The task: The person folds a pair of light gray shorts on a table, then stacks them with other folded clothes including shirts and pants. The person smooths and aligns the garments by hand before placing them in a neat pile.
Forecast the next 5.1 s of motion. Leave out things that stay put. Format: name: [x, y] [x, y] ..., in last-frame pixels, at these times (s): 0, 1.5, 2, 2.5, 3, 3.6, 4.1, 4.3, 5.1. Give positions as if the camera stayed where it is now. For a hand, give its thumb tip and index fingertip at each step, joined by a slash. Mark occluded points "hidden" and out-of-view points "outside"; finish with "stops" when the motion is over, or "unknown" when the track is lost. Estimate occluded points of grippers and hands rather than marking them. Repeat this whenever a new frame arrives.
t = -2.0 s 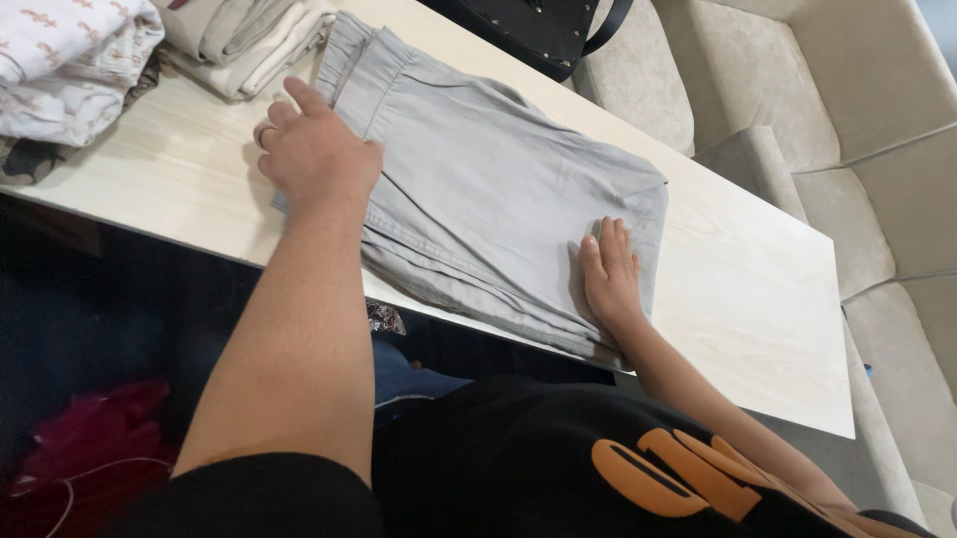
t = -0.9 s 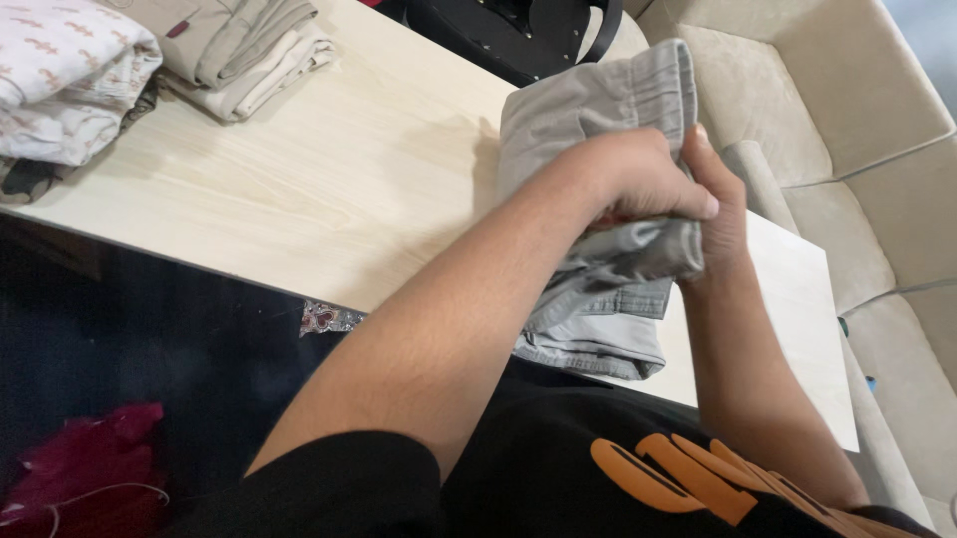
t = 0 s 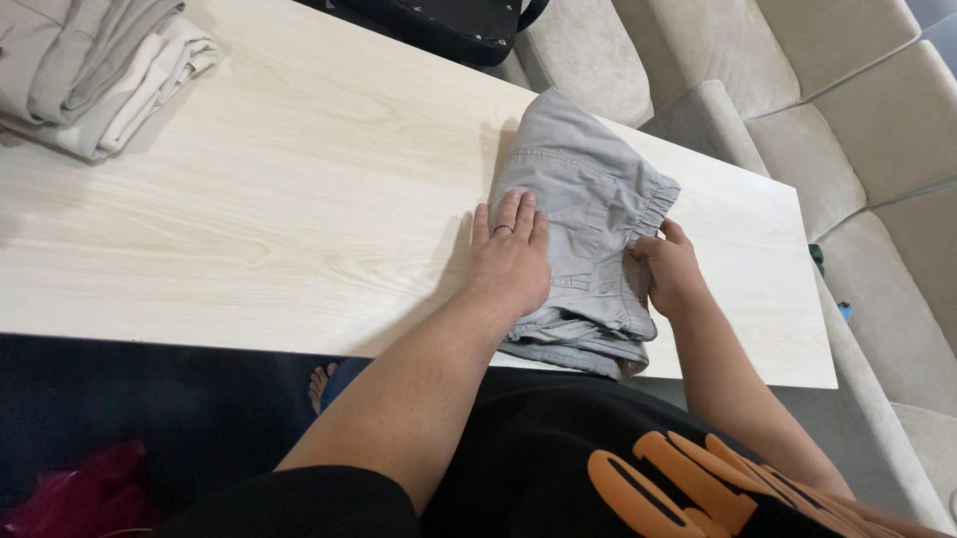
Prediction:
light gray shorts: [580, 232] [580, 237] [578, 247] [577, 238] [578, 239] [582, 243] [584, 246] [584, 248] [554, 220]
left hand: [537, 253]/[541, 206] [589, 347]/[591, 292] [584, 346]/[589, 292] [583, 347]/[588, 289] [585, 340]/[582, 286] [594, 339]/[585, 278] [564, 375]/[598, 309] [548, 361]/[598, 310] [540, 234]/[536, 181]
right hand: [636, 246]/[644, 217] [548, 209]/[566, 165] [577, 221]/[598, 184] [593, 269]/[607, 237] [612, 283]/[650, 294] [640, 275]/[638, 280] [654, 274]/[645, 272] [656, 274]/[646, 272] [629, 246]/[627, 250]

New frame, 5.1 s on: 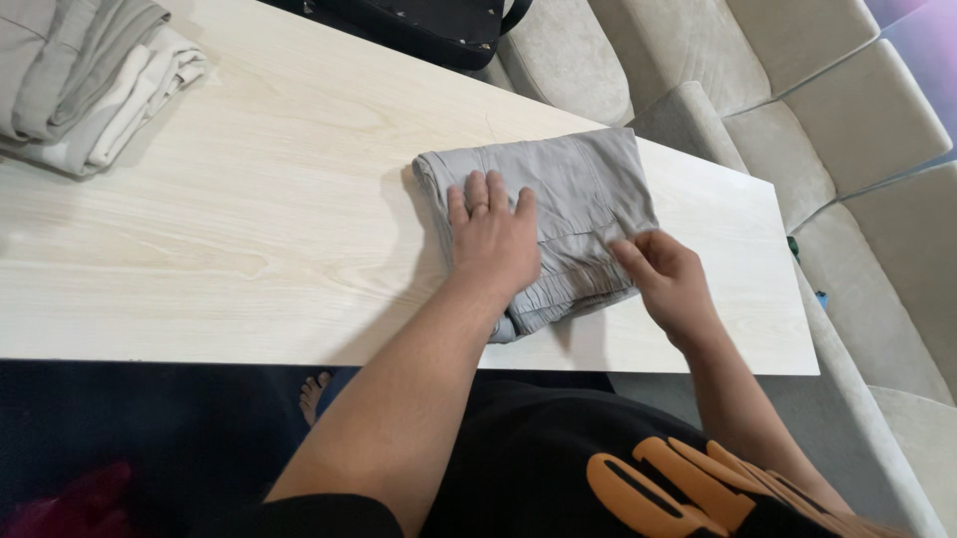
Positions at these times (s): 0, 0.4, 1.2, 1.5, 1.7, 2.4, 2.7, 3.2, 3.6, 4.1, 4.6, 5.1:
light gray shorts: [541, 227] [532, 230] [519, 240] [518, 243] [521, 260] [494, 229] [494, 238] [456, 217] [264, 85] outside outside outside
left hand: [528, 241]/[523, 188] [547, 260]/[514, 208] [416, 152]/[401, 146] [421, 164]/[383, 145] [441, 211]/[405, 186] [435, 259]/[409, 289] [393, 189]/[360, 161] [386, 240]/[395, 211] [57, 86]/[210, 113] outside outside outside
right hand: [616, 252]/[614, 255] [582, 242]/[606, 214] [619, 224]/[615, 232] [621, 232]/[619, 248] [600, 256]/[594, 270] [584, 175]/[619, 152] [550, 283]/[560, 296] [531, 231]/[526, 212] [408, 32]/outside outside [75, 78]/[116, 100] [113, 103]/[161, 82]

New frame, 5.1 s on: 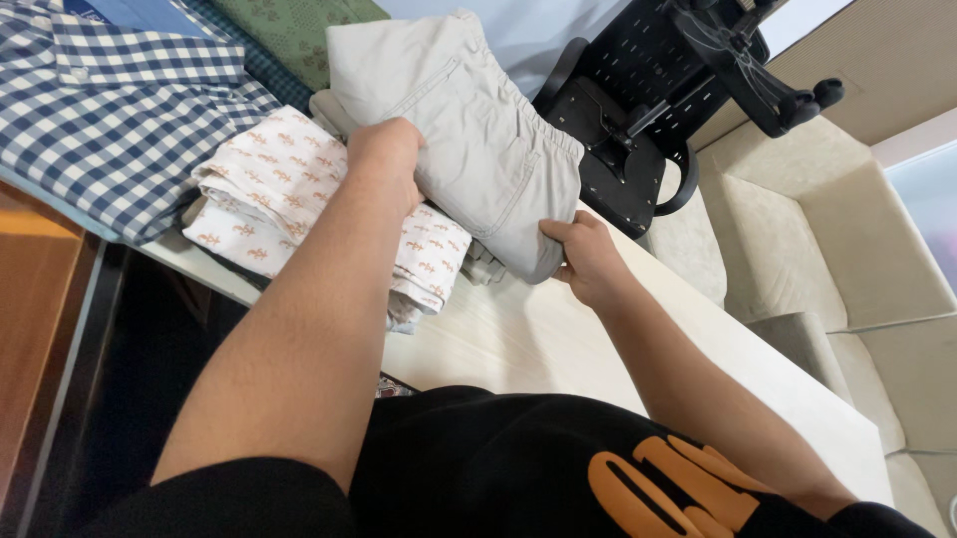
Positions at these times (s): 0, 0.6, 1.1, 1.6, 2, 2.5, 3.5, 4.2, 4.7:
light gray shorts: [467, 142] [461, 155] [461, 155] [461, 155] [461, 155] [452, 165] stops
left hand: [420, 128]/[398, 131] [473, 145]/[454, 99] [465, 148]/[446, 103] [463, 146]/[447, 97] [456, 146]/[441, 100] [419, 152]/[388, 100] [411, 166]/[371, 102] [374, 211]/[329, 164] [373, 250]/[261, 288]
right hand: [549, 218]/[555, 208] [488, 190]/[515, 142] [481, 200]/[501, 159] [476, 211]/[489, 172] [483, 209]/[507, 170] [526, 210]/[509, 222] [484, 226]/[525, 181] [403, 299]/[409, 238] [408, 302]/[416, 242]

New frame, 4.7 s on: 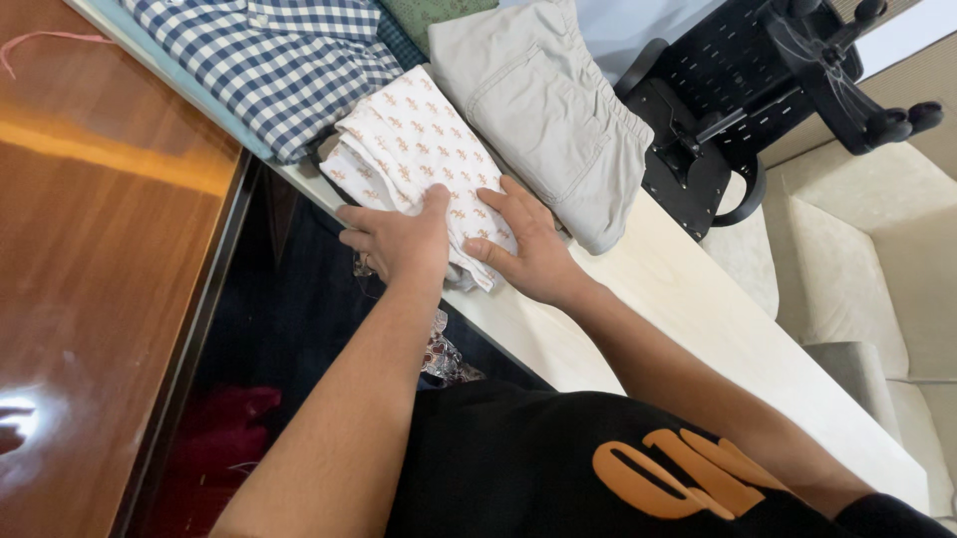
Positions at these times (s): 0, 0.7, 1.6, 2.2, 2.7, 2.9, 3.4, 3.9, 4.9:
navy and white checked shirt: [277, 57] [277, 57] [277, 57] outside outside outside [545, 4] [553, 115] [572, 139]
left hand: [445, 195]/[338, 216] [444, 200]/[378, 226] [346, 122]/[241, 160] [299, 14]/[246, 6] [230, 23]/[267, 28] [98, 15]/[205, 6] outside [483, 38]/[461, 37] [498, 91]/[450, 43]
right hand: [470, 249]/[483, 195] [480, 254]/[480, 199] [467, 264]/[455, 208] [419, 169]/[433, 110] [338, 44]/[311, 14] [369, 36]/[344, 6] [650, 96]/[651, 66] [652, 224]/[650, 215] [639, 208]/[681, 198]

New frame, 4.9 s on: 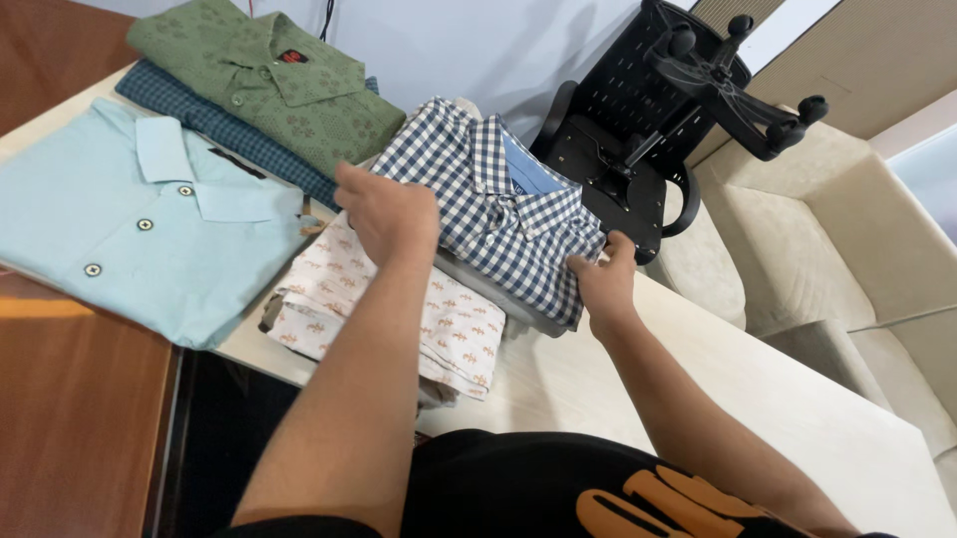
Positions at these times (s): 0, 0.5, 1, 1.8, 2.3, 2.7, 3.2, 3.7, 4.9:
green patterned shirt: [269, 82] [269, 82] [269, 82] [269, 82] [243, 31] [371, 30] [467, 183] [498, 193] [468, 212]
left hand: [399, 193]/[340, 162] [495, 210]/[490, 172] [489, 212]/[482, 176] [357, 133]/[317, 125] [317, 80]/[315, 92] [487, 79]/[479, 71] [422, 139]/[398, 128] [423, 164]/[405, 150] [516, 218]/[511, 182]
right hand: [568, 254]/[604, 232] [492, 216]/[504, 185] [487, 223]/[496, 192] [504, 243]/[512, 209] [503, 237]/[512, 206] [623, 133]/[543, 143] [585, 230]/[569, 223] [590, 249]/[595, 246] [512, 226]/[520, 191]

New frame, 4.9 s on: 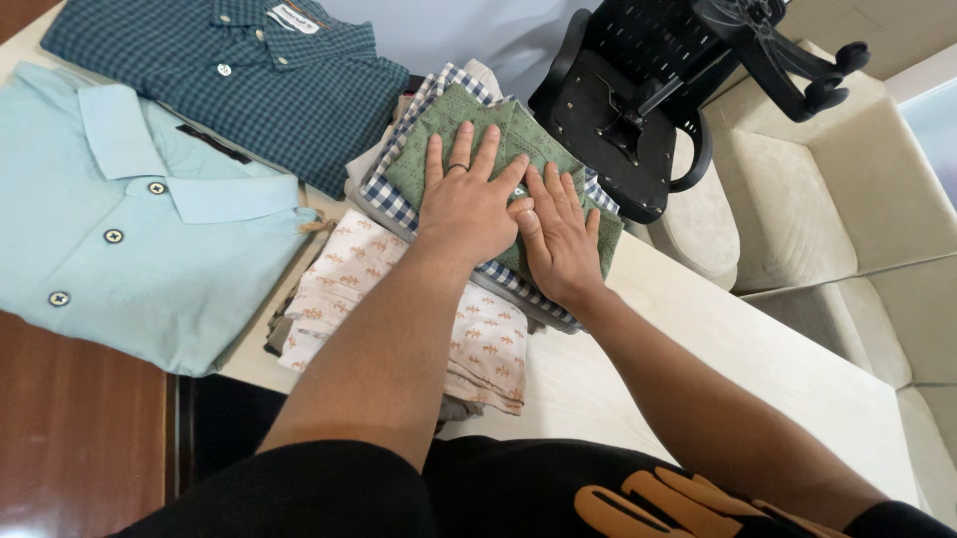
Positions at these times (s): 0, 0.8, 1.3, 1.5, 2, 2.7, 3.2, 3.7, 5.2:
light blue polo shirt: [127, 227] [127, 227] [127, 227] [127, 227] [127, 227] [98, 193] [114, 227] [274, 17] [222, 94]
left hand: [529, 201]/[524, 158] [480, 214]/[483, 182] [328, 245]/[284, 239] [327, 250]/[283, 249] [149, 251]/[85, 252] [110, 175]/[75, 168] outside outside [290, 258]/[231, 248]
right hand: [525, 212]/[533, 169] [515, 213]/[536, 163] [392, 400]/[403, 295] [388, 414]/[400, 295] [397, 401]/[413, 294] [317, 170]/[239, 235] [263, 227]/[252, 190] [356, 86]/[352, 49] [428, 326]/[468, 288]

